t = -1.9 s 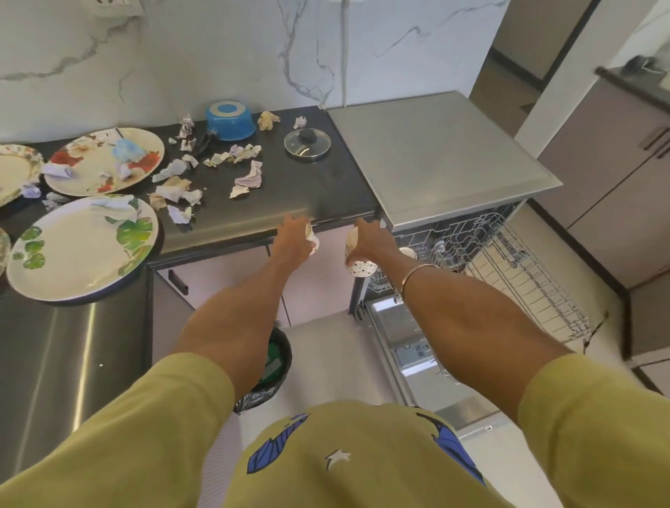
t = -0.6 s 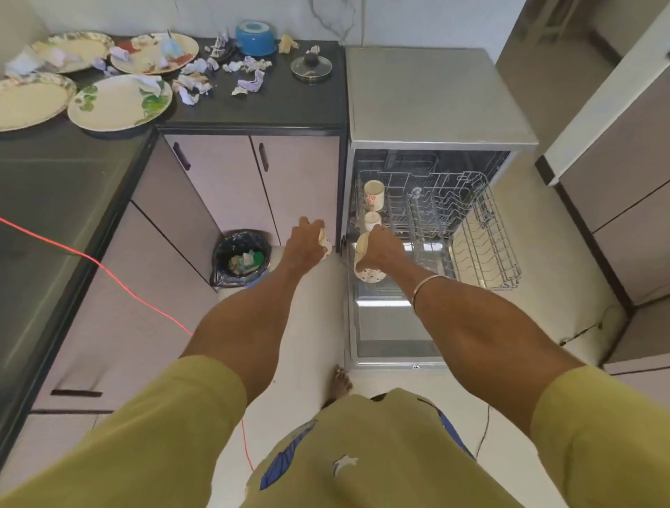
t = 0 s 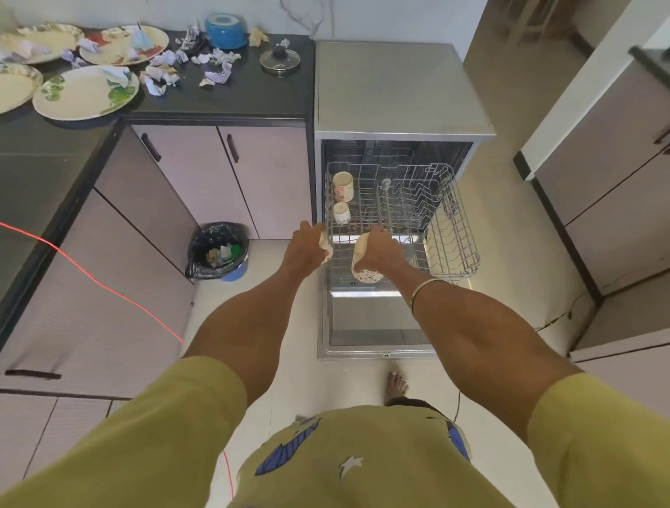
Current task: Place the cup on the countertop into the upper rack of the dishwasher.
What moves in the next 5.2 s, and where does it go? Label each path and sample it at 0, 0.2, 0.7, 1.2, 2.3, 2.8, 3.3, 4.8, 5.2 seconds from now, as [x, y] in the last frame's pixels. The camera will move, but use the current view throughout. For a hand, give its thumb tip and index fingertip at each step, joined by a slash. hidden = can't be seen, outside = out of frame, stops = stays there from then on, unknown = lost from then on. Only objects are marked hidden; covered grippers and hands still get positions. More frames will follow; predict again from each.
small white cup: [326, 247] [341, 244] [361, 240] [356, 237] [342, 251] [349, 248] hidden hidden hidden
polka-dot mug: [364, 261] [382, 250] [406, 224] [376, 212] [338, 226] [344, 224] stops
left hand: [326, 251]/[323, 232] [344, 245]/[339, 229] [369, 239]/[359, 222] [362, 235]/[353, 222] [345, 264]/[341, 246] [347, 254]/[344, 236] [368, 231]/[361, 227] [232, 213]/[231, 213] [212, 181]/[211, 181]
right hand: [352, 272]/[374, 235] [372, 262]/[391, 228] [402, 233]/[412, 199] [371, 219]/[379, 193] [339, 234]/[337, 211] [362, 227]/[363, 208] [390, 208]/[393, 214] [274, 208]/[287, 203] [260, 177]/[267, 177]

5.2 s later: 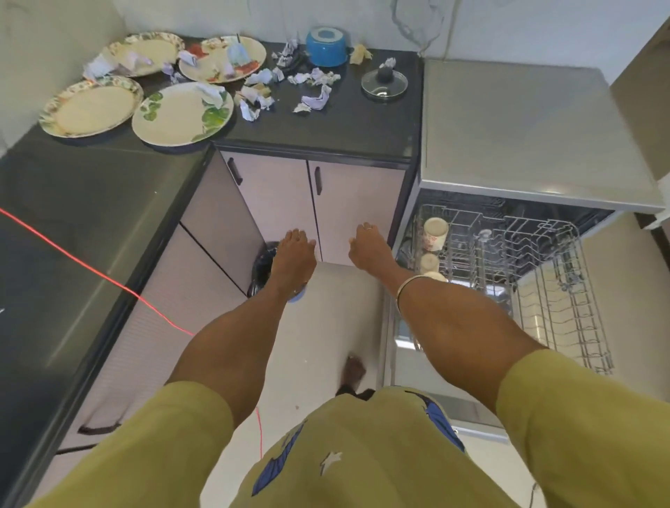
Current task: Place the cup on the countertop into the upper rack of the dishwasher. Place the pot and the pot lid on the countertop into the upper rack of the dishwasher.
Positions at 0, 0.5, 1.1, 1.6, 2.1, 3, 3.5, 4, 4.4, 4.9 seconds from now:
blue saucepan: [327, 46] [327, 46] [327, 46] [327, 46] [327, 46] [327, 47] [324, 35] [328, 34] [333, 53] [335, 83]
glass pot lid: [384, 83] [384, 83] [384, 83] [384, 83] [382, 83] [382, 83] [377, 75] [382, 77] [389, 96] [390, 131]
left hand: [306, 244]/[302, 241] [312, 172]/[310, 175] [307, 102]/[306, 104] [308, 68]/[308, 75] [305, 54]/[303, 58] [304, 63]/[295, 54] [301, 52]/[295, 47] [305, 55]/[298, 51] [309, 80]/[301, 74] [307, 111]/[302, 106]
right hand: [357, 241]/[364, 238] [368, 167]/[372, 161] [371, 100]/[368, 97] [377, 72]/[381, 61] [372, 74]/[381, 69] [372, 71]/[388, 65] [370, 62]/[384, 55] [375, 65]/[391, 58] [381, 86]/[398, 78] [379, 122]/[395, 119]

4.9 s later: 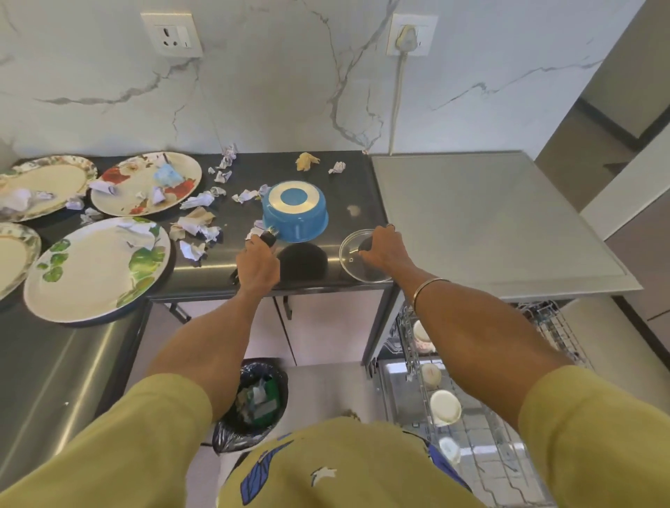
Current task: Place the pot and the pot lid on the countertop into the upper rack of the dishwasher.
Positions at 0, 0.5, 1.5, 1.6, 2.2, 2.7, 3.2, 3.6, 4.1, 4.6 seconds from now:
blue saucepan: [294, 211] [302, 295] [544, 447] [568, 460] [582, 413] [572, 364] [553, 352] [531, 353] [532, 359] [538, 361]
glass pot lid: [366, 255] [376, 348] outside outside outside [667, 446] [607, 422] [585, 439] [577, 455] [580, 455]
left hand: [269, 251]/[261, 245] [265, 345]/[259, 332] [493, 497]/[471, 469] outside/[491, 478] [546, 460]/[521, 437] [541, 405]/[523, 397] [529, 396]/[521, 394] [510, 393]/[498, 387] [502, 395]/[498, 389] [507, 412]/[493, 390]
right hand: [356, 253]/[370, 244] [369, 349]/[387, 334] outside outside outside outside [611, 422]/[608, 402] [585, 441]/[580, 418] [577, 462]/[572, 438] [579, 472]/[578, 438]

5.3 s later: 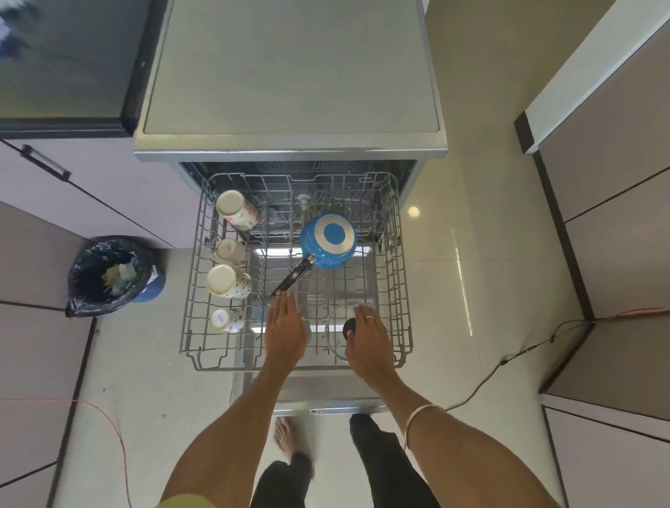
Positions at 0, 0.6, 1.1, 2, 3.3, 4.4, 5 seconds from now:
upper dishwasher rack: [297, 270] [297, 270] [299, 273] [300, 238] [303, 184] [301, 182] [299, 203]
left hand: [293, 319]/[288, 298] [263, 383]/[275, 355] [270, 374]/[276, 350] [281, 308]/[279, 287] [288, 210]/[277, 192] [299, 197]/[278, 175] [302, 227]/[300, 214]
right hand: [351, 331]/[357, 306] [322, 373]/[326, 350] [322, 370]/[327, 347] [325, 308]/[322, 288] [321, 211]/[330, 191] [319, 193]/[326, 171] [318, 229]/[314, 212]

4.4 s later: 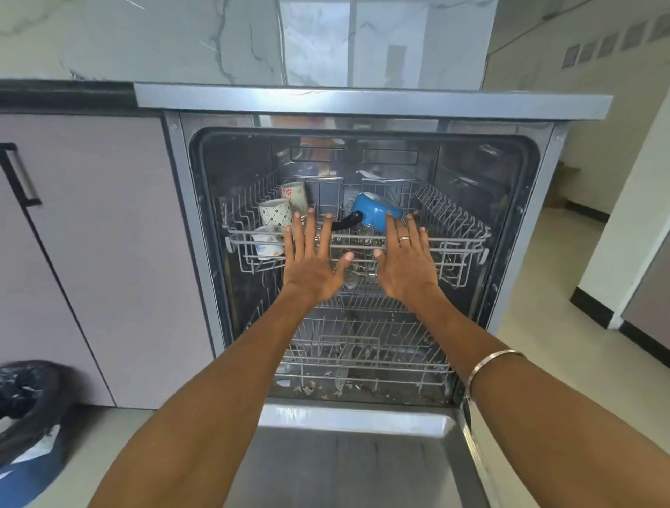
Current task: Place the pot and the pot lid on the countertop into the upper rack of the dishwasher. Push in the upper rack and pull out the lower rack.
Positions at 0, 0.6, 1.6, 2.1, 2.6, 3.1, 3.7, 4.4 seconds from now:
lower dishwasher rack: [361, 346] [361, 346] [348, 347] [348, 363] [350, 369] [348, 414] [347, 470] [343, 458]
left hand: [349, 248]/[323, 212] [341, 328]/[340, 309] [335, 349]/[335, 357] [338, 378]/[334, 400] [332, 434]/[330, 463] outside outside outside
right hand: [379, 249]/[392, 213] [369, 335]/[363, 306] [362, 354]/[365, 351] [365, 395]/[363, 390] [376, 456]/[361, 442] outside outside outside

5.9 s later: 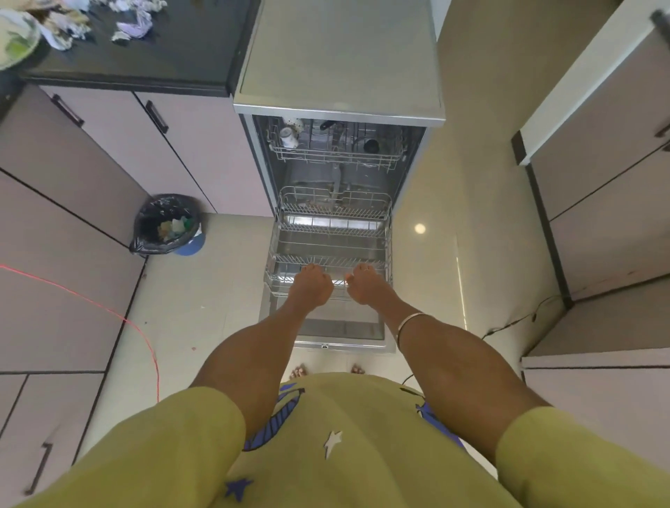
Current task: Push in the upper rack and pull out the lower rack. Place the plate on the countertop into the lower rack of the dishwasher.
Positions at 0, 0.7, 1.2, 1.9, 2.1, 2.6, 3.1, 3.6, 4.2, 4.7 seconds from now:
green leaf-print plate: [13, 38] [13, 38] [13, 38] [13, 38] [13, 38] [13, 38] [13, 38] [13, 38] outside outside
left hand: [321, 275]/[315, 278] [218, 269]/[211, 263] [104, 261]/[103, 263] [58, 152]/[60, 153] [46, 128]/[52, 137] [15, 60]/[13, 61] [31, 46]/[14, 30] [41, 29]/[29, 23] [42, 45]/[26, 20] outside
right hand: [353, 279]/[357, 279] [267, 269]/[268, 263] [175, 252]/[187, 245] [115, 140]/[133, 135] [98, 113]/[119, 110] [54, 30]/[67, 38] outside outside outside outside

